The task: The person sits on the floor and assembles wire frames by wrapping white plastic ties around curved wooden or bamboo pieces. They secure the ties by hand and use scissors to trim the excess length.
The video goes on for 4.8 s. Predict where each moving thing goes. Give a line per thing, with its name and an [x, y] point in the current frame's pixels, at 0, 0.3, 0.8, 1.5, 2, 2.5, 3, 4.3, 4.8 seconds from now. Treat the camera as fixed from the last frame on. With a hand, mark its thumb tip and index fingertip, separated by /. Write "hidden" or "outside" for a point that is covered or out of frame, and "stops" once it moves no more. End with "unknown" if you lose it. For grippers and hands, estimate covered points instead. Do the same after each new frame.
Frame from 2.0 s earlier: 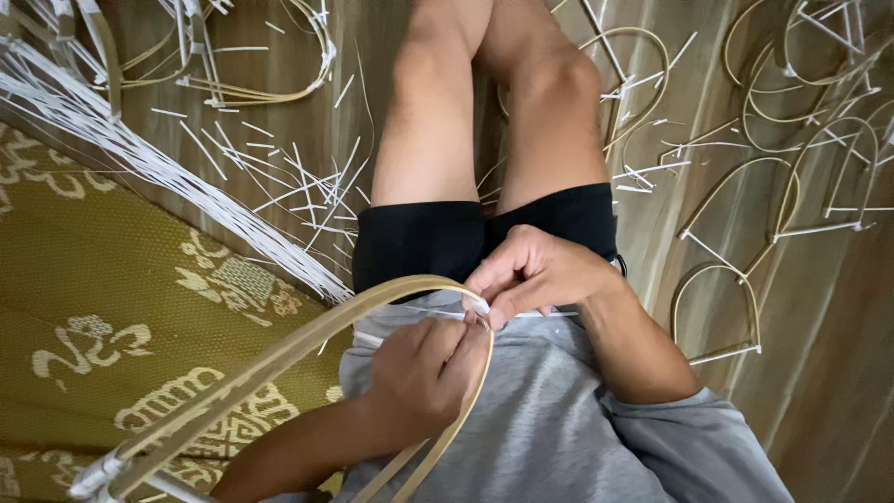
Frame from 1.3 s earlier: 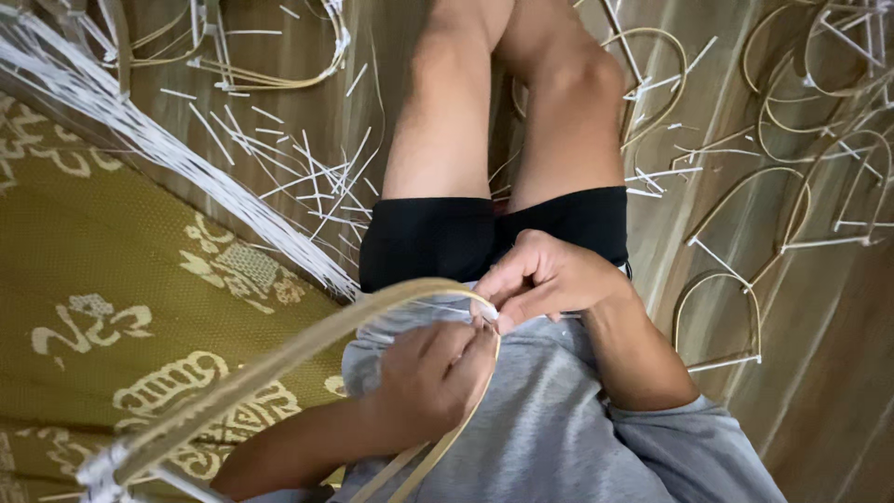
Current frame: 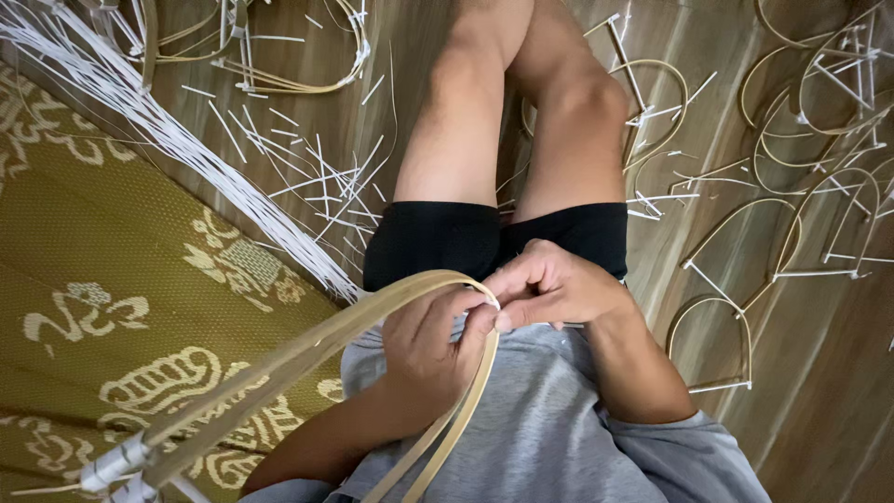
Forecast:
curved bamboo frame: [356, 316] [355, 319] [358, 324] [367, 321] [383, 332] [374, 305] [377, 311] [364, 271] [368, 255]
white plastic tie: [493, 303] [494, 305] [495, 309] [468, 310] [382, 310] [193, 192] [361, 260] [303, 164] [345, 224]
left hand: [490, 309]/[479, 299] [492, 309]/[481, 300] [495, 312]/[485, 307] [382, 298]/[401, 301] [479, 314]/[478, 306] [112, 154]/[116, 167] [443, 296]/[442, 284] [300, 195]/[300, 200] [362, 248]/[367, 249]
right hand: [499, 325]/[472, 306] [499, 326]/[470, 306] [502, 329]/[473, 308] [500, 332]/[474, 317] [498, 333]/[475, 318] [480, 325]/[453, 312] [470, 329]/[449, 319] [412, 306]/[402, 291] [396, 295]/[387, 273]

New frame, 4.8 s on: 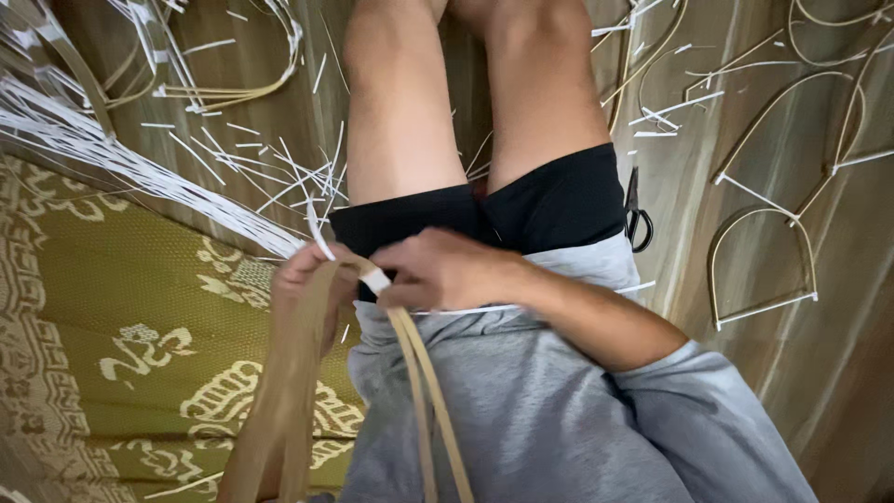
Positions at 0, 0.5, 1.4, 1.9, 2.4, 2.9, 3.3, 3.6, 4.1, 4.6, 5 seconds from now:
curved bamboo frame: [349, 265] [55, 56] [512, 161] [511, 164] [490, 146] [502, 160] [500, 157] [505, 160] [500, 160] [494, 161] [500, 164]
white plastic tie: [320, 238] [374, 277] [484, 356] [469, 333] [429, 315] [461, 329] [461, 332] [457, 331] [472, 338] [445, 328] [454, 344]
black scissors: [636, 217] [636, 217] [638, 195] [701, 190] [606, 288] [596, 300] [579, 271] [586, 276] [574, 274] [571, 287] [575, 284]
left hand: [345, 258]/[349, 258] outside [521, 276]/[521, 264] [530, 265]/[521, 243] [499, 243]/[495, 238] [509, 268]/[507, 262] [512, 270]/[507, 266] [509, 271]/[505, 269] [507, 272]/[507, 269] [497, 268]/[488, 265] [504, 274]/[493, 272]
right hand: [382, 303]/[373, 280] [676, 191]/[670, 181] [626, 224]/[647, 216] [666, 220]/[692, 230] [601, 339]/[604, 352] [587, 343]/[598, 360] [572, 302]/[597, 329] [586, 297]/[614, 326] [567, 299]/[589, 329] [559, 322]/[566, 338] [566, 313]/[581, 336]

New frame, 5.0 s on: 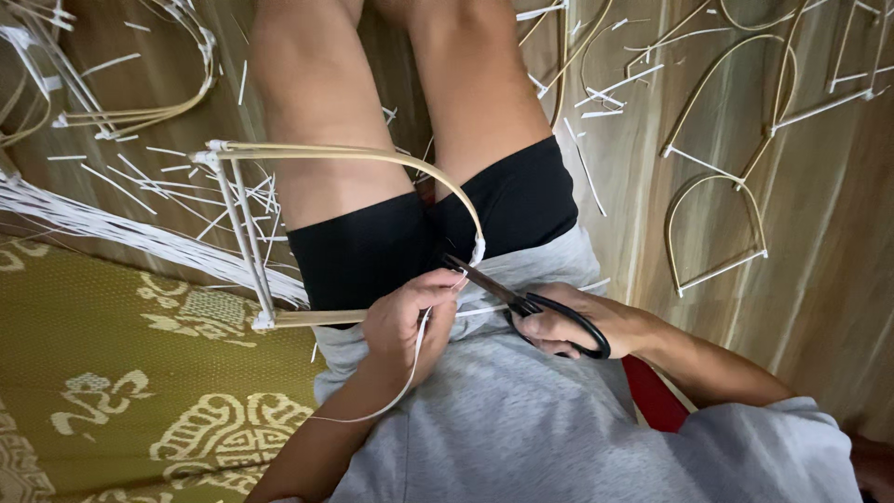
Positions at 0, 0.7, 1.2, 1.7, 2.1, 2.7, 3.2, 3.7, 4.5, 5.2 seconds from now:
curved bamboo frame: [436, 173] [429, 159] [425, 159] [424, 160] [422, 159] [432, 155] [429, 142] [443, 150] [404, 148] [306, 206]
white plastic tie: [411, 374] [363, 293] [355, 290] [354, 296] [355, 296] [359, 296] [349, 297] [410, 319] [449, 313] [451, 265]
black scissors: [525, 305] [510, 310] [508, 312] [506, 314] [509, 315] [626, 148] [595, 191] [617, 191] stops
left hand: [456, 290]/[444, 291] [436, 267]/[419, 265] [429, 262]/[416, 261] [429, 260]/[418, 261] [432, 261]/[421, 262] [418, 272]/[416, 277] [399, 287]/[394, 282] [445, 300]/[446, 303] [460, 310]/[454, 304] [277, 307]/[269, 288]
right hand: [525, 323]/[544, 342] [505, 338]/[511, 331] [499, 341]/[509, 335] [496, 340]/[513, 331] [501, 341]/[527, 337] [612, 157]/[610, 177] [591, 201]/[610, 203] [489, 333]/[480, 314] [502, 327]/[481, 306] [492, 282]/[465, 267]

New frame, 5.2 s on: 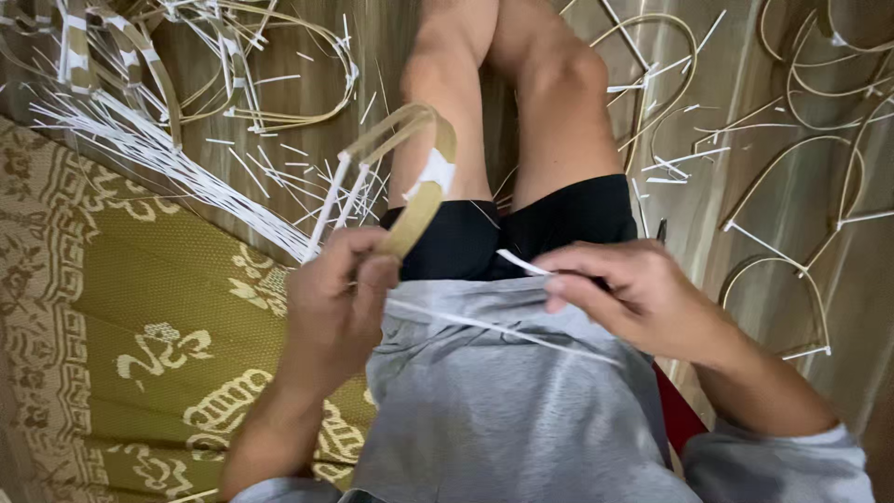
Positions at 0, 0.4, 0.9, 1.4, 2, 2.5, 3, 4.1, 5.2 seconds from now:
curved bamboo frame: [426, 189] [473, 197] [514, 197] [544, 174] [546, 165] [560, 165] [558, 171] [547, 174] [551, 187]
white plastic tie: [522, 263] [509, 334] [470, 246] [481, 228] [480, 221] [511, 248] [522, 261] [514, 265] [513, 267]
left hand: [387, 258]/[383, 245] [395, 286]/[418, 291] [469, 271]/[485, 280] [497, 258]/[508, 266] [495, 249]/[505, 264] [486, 251]/[505, 257] [484, 244]/[481, 252] [474, 239]/[476, 263] [474, 242]/[479, 269]
right hand: [555, 283]/[534, 267] [538, 329]/[521, 325] [502, 269]/[505, 291] [525, 219]/[494, 226] [518, 217]/[493, 229] [568, 268]/[545, 274] [565, 287]/[567, 304] [554, 290]/[563, 304] [555, 289]/[570, 304]

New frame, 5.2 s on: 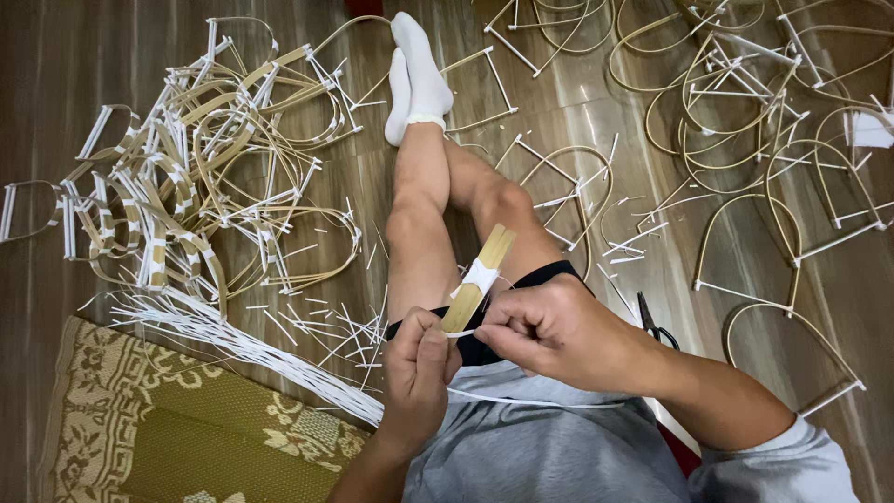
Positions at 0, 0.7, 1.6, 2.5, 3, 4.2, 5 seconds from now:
curved bamboo frame: [478, 279] [500, 295] [475, 238] [446, 245] [466, 245] [452, 241] [394, 217]
white plastic tie: [462, 334] [481, 353] [431, 335] [443, 339] [466, 316] [399, 353] [423, 283]
left hand: [437, 326]/[446, 346] [445, 345]/[460, 370] [482, 339]/[489, 337] [414, 299]/[419, 310] [433, 308]/[439, 318] [443, 285]/[446, 291] [375, 273]/[382, 294]
right hand: [484, 337]/[501, 347] [480, 308]/[473, 311] [475, 354]/[449, 325] [483, 314]/[471, 308] [470, 350]/[462, 294] [445, 357]/[426, 335] [570, 339]/[553, 276]

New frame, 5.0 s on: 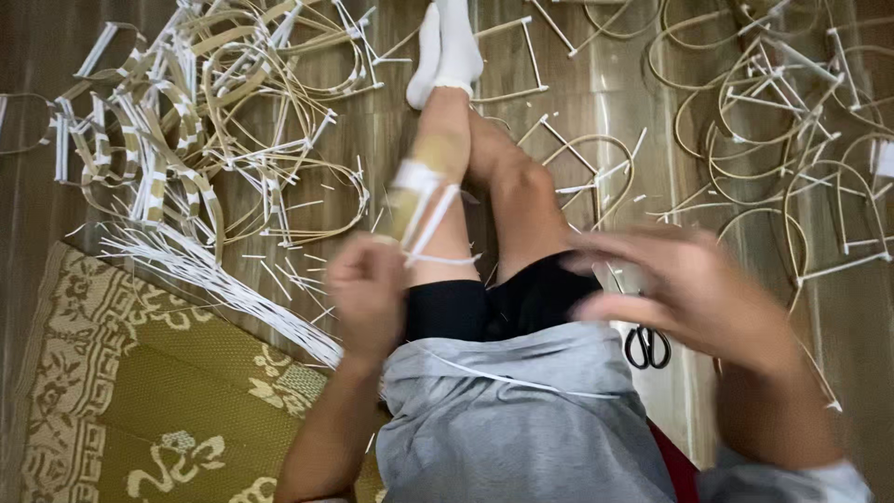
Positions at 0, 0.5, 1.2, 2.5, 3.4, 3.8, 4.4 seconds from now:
curved bamboo frame: [419, 189] [601, 340] [488, 189] [479, 216] [472, 194] [457, 194] [466, 274]
white plastic tie: [440, 260] [483, 322] [342, 330] [482, 298] [369, 295] [474, 291] [454, 333]
left hand: [392, 243]/[397, 266] [506, 370]/[511, 388] [519, 325]/[513, 329] [463, 283]/[449, 302] [480, 290]/[490, 289] [439, 272]/[437, 273] [435, 327]/[428, 317]
right hand: [586, 332]/[576, 268] [471, 280]/[458, 285] [500, 335]/[462, 301] [498, 325]/[493, 308] [496, 321]/[485, 271] [524, 356]/[507, 336] [474, 322]/[460, 318]

